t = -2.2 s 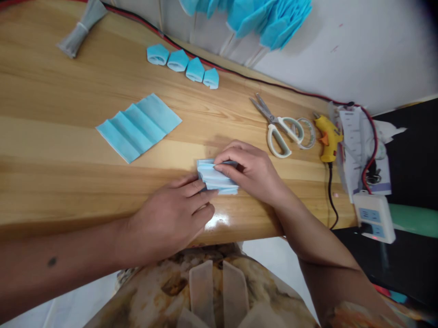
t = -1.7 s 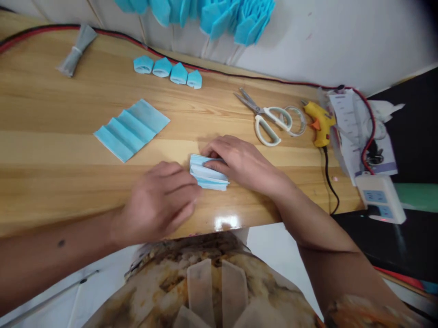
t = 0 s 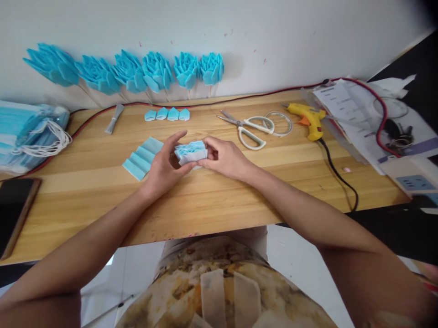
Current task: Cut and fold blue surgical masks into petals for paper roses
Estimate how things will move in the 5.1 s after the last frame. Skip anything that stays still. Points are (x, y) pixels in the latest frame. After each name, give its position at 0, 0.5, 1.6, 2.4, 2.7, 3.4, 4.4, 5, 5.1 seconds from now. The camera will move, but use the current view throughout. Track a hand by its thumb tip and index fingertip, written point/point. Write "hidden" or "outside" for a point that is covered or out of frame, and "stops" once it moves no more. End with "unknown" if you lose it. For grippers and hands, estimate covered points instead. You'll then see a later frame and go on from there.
left hand: (196, 162)/(185, 133) (192, 157)/(187, 141) (189, 150)/(187, 148) (193, 159)/(192, 151) (191, 152)/(188, 154) (194, 153)/(189, 153) (188, 153)/(179, 152) (186, 149)/(186, 158) (190, 152)/(185, 157)
right hand: (199, 163)/(203, 155) (198, 161)/(206, 159) (197, 158)/(197, 149) (198, 162)/(194, 148) (198, 155)/(203, 156) (195, 158)/(202, 155) (197, 153)/(200, 154) stops

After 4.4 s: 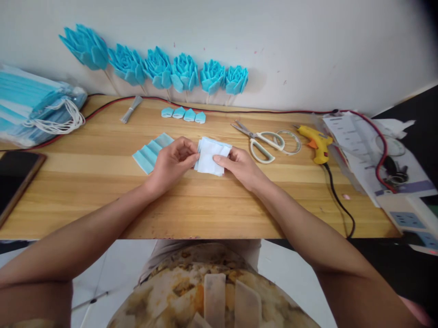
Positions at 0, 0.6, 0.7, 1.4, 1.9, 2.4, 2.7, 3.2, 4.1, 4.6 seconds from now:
stack of cut blue mask squares: (212, 156) (211, 157) (211, 157) (210, 158) (208, 162) (209, 163) (208, 165) (206, 165) (212, 171) (208, 165)
left hand: (203, 156)/(193, 153) (203, 152)/(199, 160) (205, 155)/(198, 158) (203, 156)/(196, 145) (203, 159)/(203, 157) (197, 159)/(209, 162) (209, 161)/(206, 158) (208, 158)/(201, 160) (207, 168)/(189, 176) (203, 162)/(185, 172)
right hand: (212, 157)/(212, 158) (210, 159)/(211, 159) (210, 160)/(210, 159) (210, 159)/(212, 160) (214, 161)/(213, 157) (210, 164)/(213, 165) (208, 164)/(215, 167) (210, 162)/(215, 172) stops

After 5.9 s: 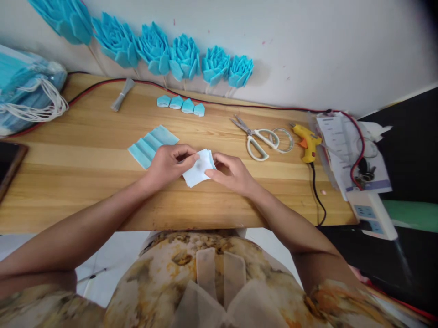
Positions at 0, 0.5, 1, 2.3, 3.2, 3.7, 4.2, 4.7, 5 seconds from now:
stack of cut blue mask squares: (199, 169) (216, 144) stops
pleated blue mask sheet: (151, 146) (151, 146) (164, 138) (222, 60) (204, 74) (212, 92) (222, 110) (225, 112) (227, 112)
left hand: (199, 157)/(197, 162) (179, 132)/(183, 123) (172, 142)/(168, 138) (196, 40)/(183, 60) (189, 28)/(177, 40) (206, 62)/(200, 70) (226, 88)/(220, 99) (232, 87)/(219, 111) (226, 96)/(230, 103)
right hand: (205, 170)/(209, 170) (225, 146)/(227, 127) (230, 144)/(234, 123) (264, 42)/(253, 64) (237, 109)/(218, 106) (232, 116)/(216, 126) (234, 96)/(217, 55) (235, 97)/(223, 54) (234, 95)/(220, 59)

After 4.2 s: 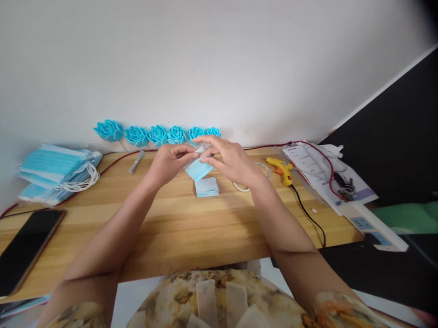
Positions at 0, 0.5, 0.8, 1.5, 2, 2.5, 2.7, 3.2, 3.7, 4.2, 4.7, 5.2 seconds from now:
pleated blue mask sheet: (198, 166) (201, 167) (203, 166) (205, 161) (206, 160) (206, 157) (207, 161) (206, 165) (204, 148) (201, 147) (205, 148) (209, 148)
left hand: (199, 154)/(198, 159) (201, 154)/(199, 165) (200, 157)/(205, 159) (200, 153)/(203, 155) (203, 156)/(203, 159) (201, 155)/(201, 160) (202, 157)/(201, 162) (205, 158)/(205, 158) (199, 149)/(196, 152) (195, 145)/(189, 155) (197, 147)/(195, 149) (203, 153)/(202, 157)
right hand: (204, 158)/(190, 142) (205, 157)/(194, 140) (205, 156)/(193, 141) (208, 149)/(211, 157) (207, 151)/(217, 157) (204, 154)/(206, 150) (206, 146)/(206, 151) (203, 148)/(204, 155) (204, 154)/(199, 125) (214, 147)/(205, 124) (201, 158)/(198, 132) (209, 141)/(210, 141)

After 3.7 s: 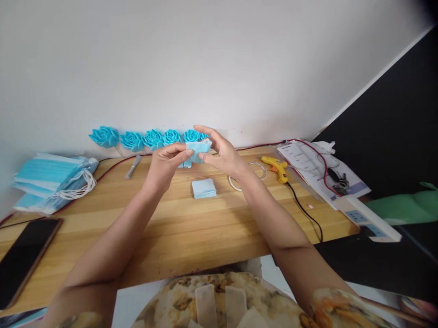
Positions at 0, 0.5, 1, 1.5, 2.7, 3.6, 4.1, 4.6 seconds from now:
pleated blue mask sheet: (198, 150) (194, 149) (199, 150) (202, 150) (196, 152) (191, 148) (196, 150) (202, 160)
left hand: (193, 152)/(190, 154) (189, 148)/(184, 158) (192, 149)/(190, 151) (198, 155)/(197, 159) (190, 148)/(184, 149) (187, 144)/(181, 147) (192, 147)/(185, 150) (202, 156)/(197, 157)
right hand: (198, 156)/(192, 128) (209, 149)/(199, 127) (196, 159)/(192, 135) (203, 142)/(204, 143) (203, 154)/(196, 140) (195, 147)/(198, 148) (203, 139)/(206, 152) (199, 148)/(199, 152)

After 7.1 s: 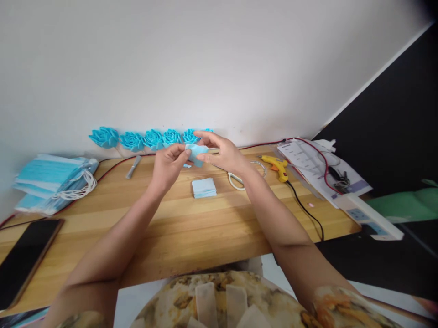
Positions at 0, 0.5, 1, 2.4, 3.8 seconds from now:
pleated blue mask sheet: (196, 154) (199, 156) (203, 157) (198, 162) (197, 158)
left hand: (196, 150)/(193, 154) (198, 154)/(197, 159) (200, 160)/(197, 166) (199, 157)/(198, 159) (197, 155)/(197, 160)
right hand: (196, 157)/(192, 137) (200, 146)/(200, 148) (200, 146)/(202, 151) (193, 151)/(194, 156) (194, 152)/(195, 150)

